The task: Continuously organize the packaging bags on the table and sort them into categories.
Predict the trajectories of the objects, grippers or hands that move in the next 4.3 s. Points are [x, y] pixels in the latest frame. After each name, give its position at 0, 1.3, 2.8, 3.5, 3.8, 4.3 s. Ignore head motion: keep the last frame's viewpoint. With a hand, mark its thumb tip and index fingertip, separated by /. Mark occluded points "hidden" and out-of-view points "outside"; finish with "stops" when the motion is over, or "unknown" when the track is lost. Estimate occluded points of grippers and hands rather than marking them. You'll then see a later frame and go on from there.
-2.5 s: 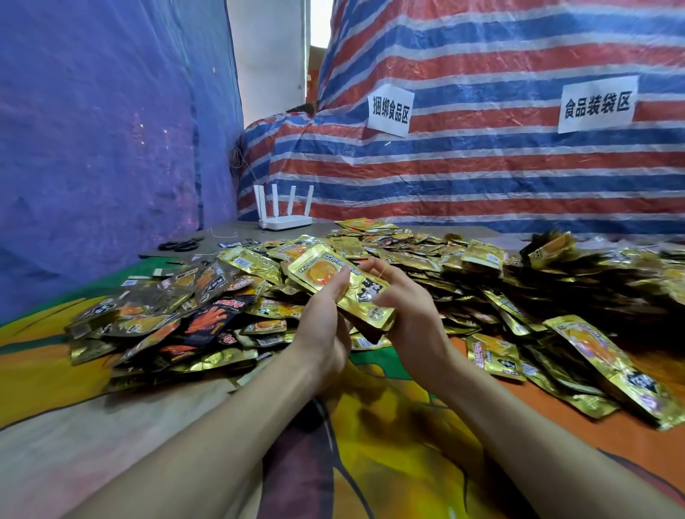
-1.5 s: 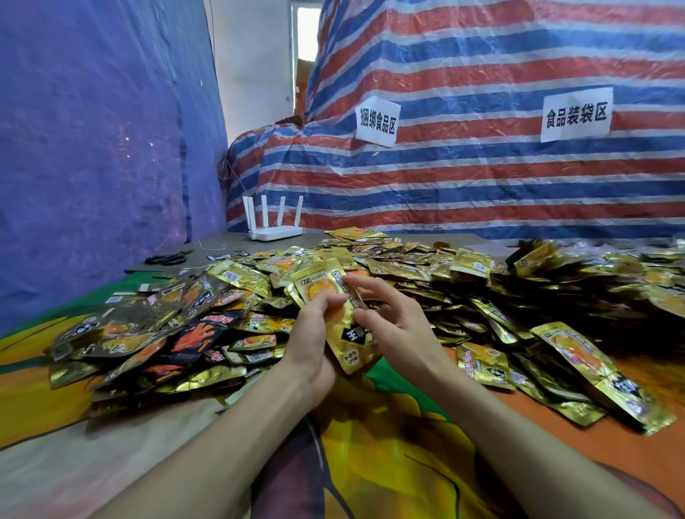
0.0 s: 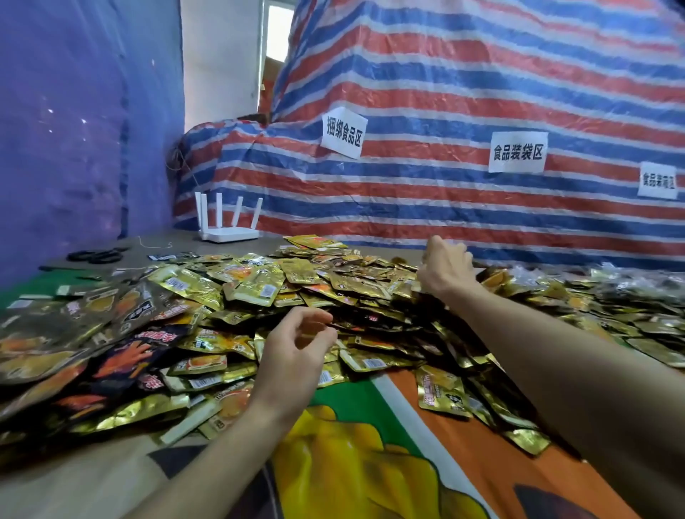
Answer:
bundle of gold and brown snack packets: hidden hidden [329, 322] [328, 319] [341, 320] [350, 322]
bunch of black snack packets: hidden hidden [241, 285] [253, 377] [246, 393] [234, 422]
gold packets with orange picture: hidden hidden [267, 318] [186, 368] [144, 394] [144, 394]
left hand: [332, 325]/[335, 320] [121, 410]/[149, 332] [255, 285]/[242, 302] [241, 321]/[255, 307] [306, 388]/[285, 361] [288, 388]/[283, 355]
right hand: [430, 262]/[431, 253] [292, 369]/[293, 336] [358, 303]/[344, 316] [339, 303]/[345, 306] [351, 304]/[359, 307] [365, 306]/[373, 304]

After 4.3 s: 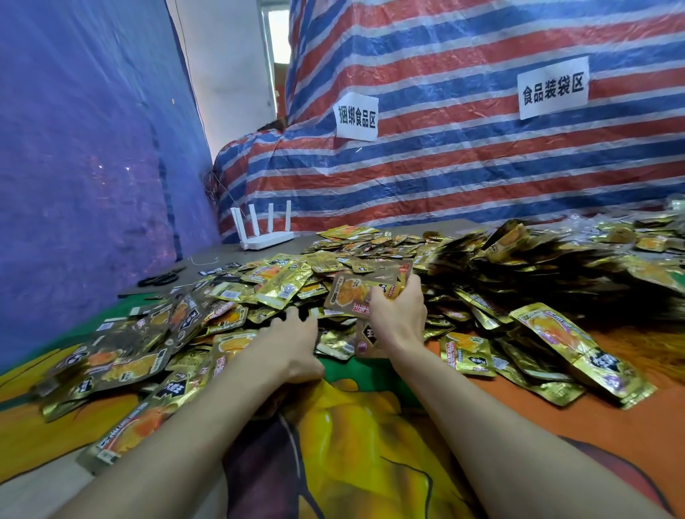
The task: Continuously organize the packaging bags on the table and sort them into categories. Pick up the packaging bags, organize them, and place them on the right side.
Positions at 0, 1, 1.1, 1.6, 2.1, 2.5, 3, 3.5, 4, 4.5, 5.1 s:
bundle of gold and brown snack packets: [365, 300] [370, 295] [369, 294] [350, 307] [350, 323] [331, 334] [333, 324] [323, 328] [327, 331] [348, 319] [391, 342]
bunch of black snack packets: [273, 398] [301, 374] [302, 377] [321, 317] [260, 320] [318, 341] [325, 333] [319, 327] [322, 329] [343, 319] [384, 345]
left hand: [316, 365]/[308, 337] [327, 373]/[301, 353] [327, 378]/[303, 348] [326, 350]/[311, 289] [268, 295]/[267, 291] [334, 289]/[327, 292] [361, 334]/[334, 279] [364, 331]/[321, 298] [362, 344]/[337, 309] [373, 342]/[357, 309] [406, 386]/[399, 324]
right hand: [377, 282]/[384, 279] [374, 288]/[386, 271] [370, 289]/[381, 271] [331, 306]/[344, 279] [334, 314]/[339, 299] [341, 304]/[327, 314] [345, 279]/[331, 283] [327, 324]/[312, 314] [337, 337]/[316, 303] [362, 303]/[340, 293] [683, 319]/[677, 319]

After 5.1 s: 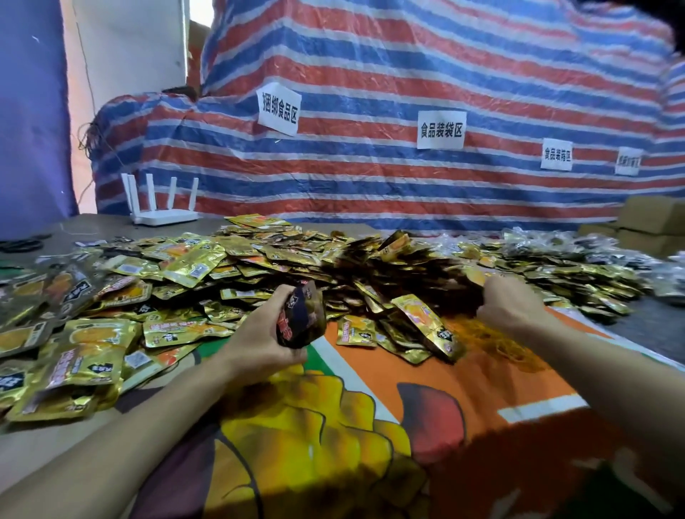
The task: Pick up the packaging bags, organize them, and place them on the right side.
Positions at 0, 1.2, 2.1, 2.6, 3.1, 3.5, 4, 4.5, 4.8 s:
bundle of gold and brown snack packets: [302, 316] [251, 300] [236, 311] [238, 314] [205, 291] [233, 293] [241, 293] [339, 216] [376, 228]
bunch of black snack packets: [295, 318] [246, 300] [223, 316] [227, 317] [202, 296] [230, 297] [236, 299] [339, 221] hidden
yellow rubber band: hidden [299, 283] [271, 294] [283, 286] [224, 291] [230, 280] hidden hidden hidden
left hand: [310, 351]/[310, 301] [275, 296]/[278, 288] [253, 284]/[257, 287] [253, 287]/[262, 290] [198, 254]/[205, 261] [219, 261]/[250, 272] [249, 275]/[272, 288] [294, 282]/[292, 283] [293, 302]/[292, 303]
right hand: [487, 307]/[484, 306] [305, 272]/[318, 262] [280, 288]/[278, 295] [272, 283]/[267, 255] [211, 325]/[215, 275] [223, 323]/[224, 272] [229, 318]/[253, 295] [327, 232]/[341, 216] [383, 213]/[393, 205]

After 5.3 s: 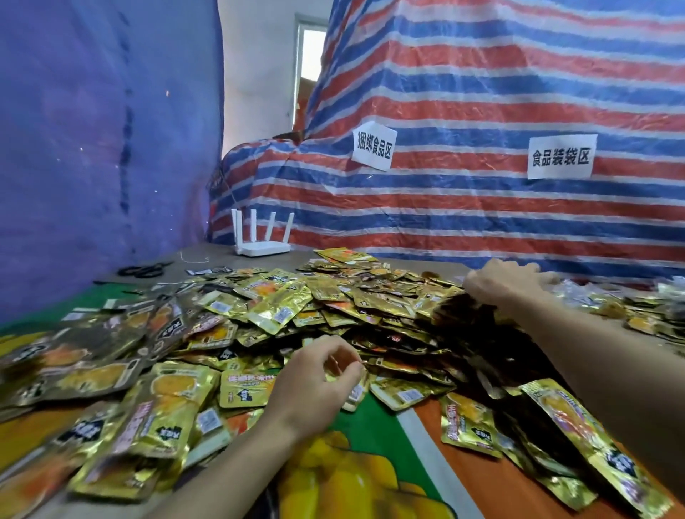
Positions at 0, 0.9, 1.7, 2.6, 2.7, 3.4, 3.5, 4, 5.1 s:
bundle of gold snack packets: hidden hidden [297, 293] [308, 390] [309, 396] [304, 368] [297, 350] [324, 339] [339, 346]
left hand: [362, 364]/[362, 370] [255, 334]/[288, 306] [267, 247]/[267, 266] [267, 351]/[262, 357] [269, 357]/[280, 344] [313, 378]/[296, 350] [310, 349]/[293, 329] [317, 328]/[310, 307] [346, 371]/[326, 335]
right hand: [476, 274]/[500, 281] [341, 324]/[335, 318] [338, 297]/[342, 308] [364, 388]/[373, 382] [370, 386]/[393, 385] [363, 404]/[367, 388] [371, 393]/[370, 374] [349, 340]/[354, 311] [331, 339]/[340, 327]

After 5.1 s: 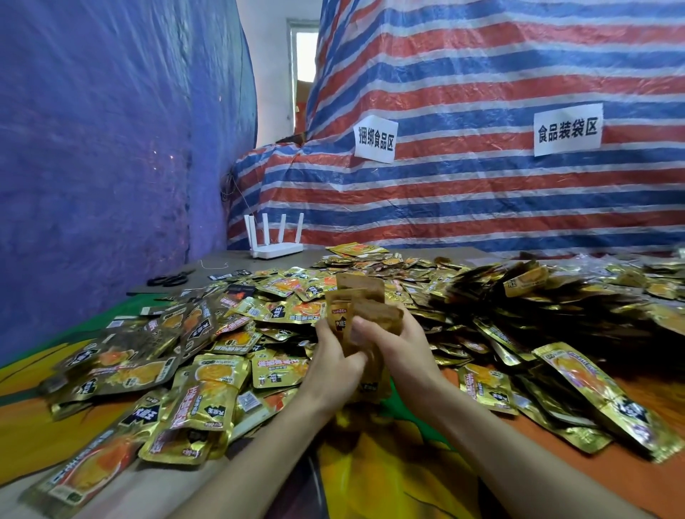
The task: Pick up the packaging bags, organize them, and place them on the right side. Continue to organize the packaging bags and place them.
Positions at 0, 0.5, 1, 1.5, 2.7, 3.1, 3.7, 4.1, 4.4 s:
bundle of gold snack packets: [361, 326] [368, 340] [374, 344] [419, 377] [371, 360] [342, 351] [341, 356] [346, 361] [334, 352]
yellow rubber band: hidden hidden hidden hidden [510, 326] [375, 330] [374, 337] [383, 335] [370, 346]
left hand: [369, 348]/[348, 318] [384, 342]/[370, 324] [391, 365]/[394, 336] [427, 402]/[414, 388] [405, 367]/[410, 333] [362, 348]/[375, 341] [360, 347]/[379, 346] [369, 353]/[386, 346] [357, 339]/[378, 313]
right hand: [353, 320]/[360, 309] [370, 290]/[355, 315] [381, 299]/[381, 320] outside [522, 321]/[523, 313] [372, 324]/[380, 318] [372, 333]/[382, 322] [384, 333]/[391, 321] [372, 350]/[366, 347]

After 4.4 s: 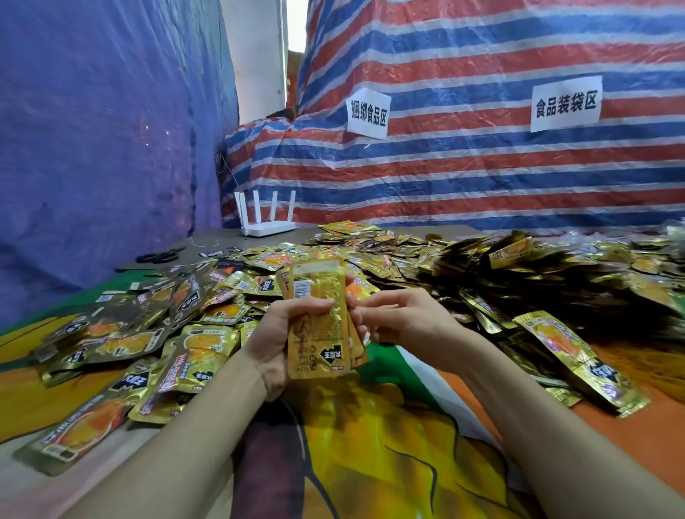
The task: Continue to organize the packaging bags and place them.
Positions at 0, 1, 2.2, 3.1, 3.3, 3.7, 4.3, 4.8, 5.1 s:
bundle of gold snack packets: [319, 319] [289, 291] [332, 295] [460, 333] [489, 342] stops
yellow rubber band: [352, 311] [328, 300] hidden hidden hidden hidden hidden hidden hidden
handful of gold packets: hidden hidden hidden hidden hidden hidden [305, 299] [306, 294] [323, 298]
handful of gold and orange packets: hidden hidden hidden hidden hidden [353, 269] [341, 270] [366, 283] [379, 289]
left hand: [339, 303]/[360, 280] [298, 269]/[310, 270] [354, 283]/[370, 306] [324, 299]/[330, 291] [304, 333]/[304, 300] [303, 342]/[284, 275] [286, 308]/[303, 299] [303, 280]/[303, 273] [316, 281]/[325, 274]
right hand: [354, 314]/[349, 313] [317, 324]/[325, 281] [326, 333]/[340, 287] [424, 321]/[450, 298] [370, 313]/[386, 276] [332, 308]/[340, 272] [341, 272]/[340, 265] [379, 248]/[371, 248] [383, 247]/[379, 246]

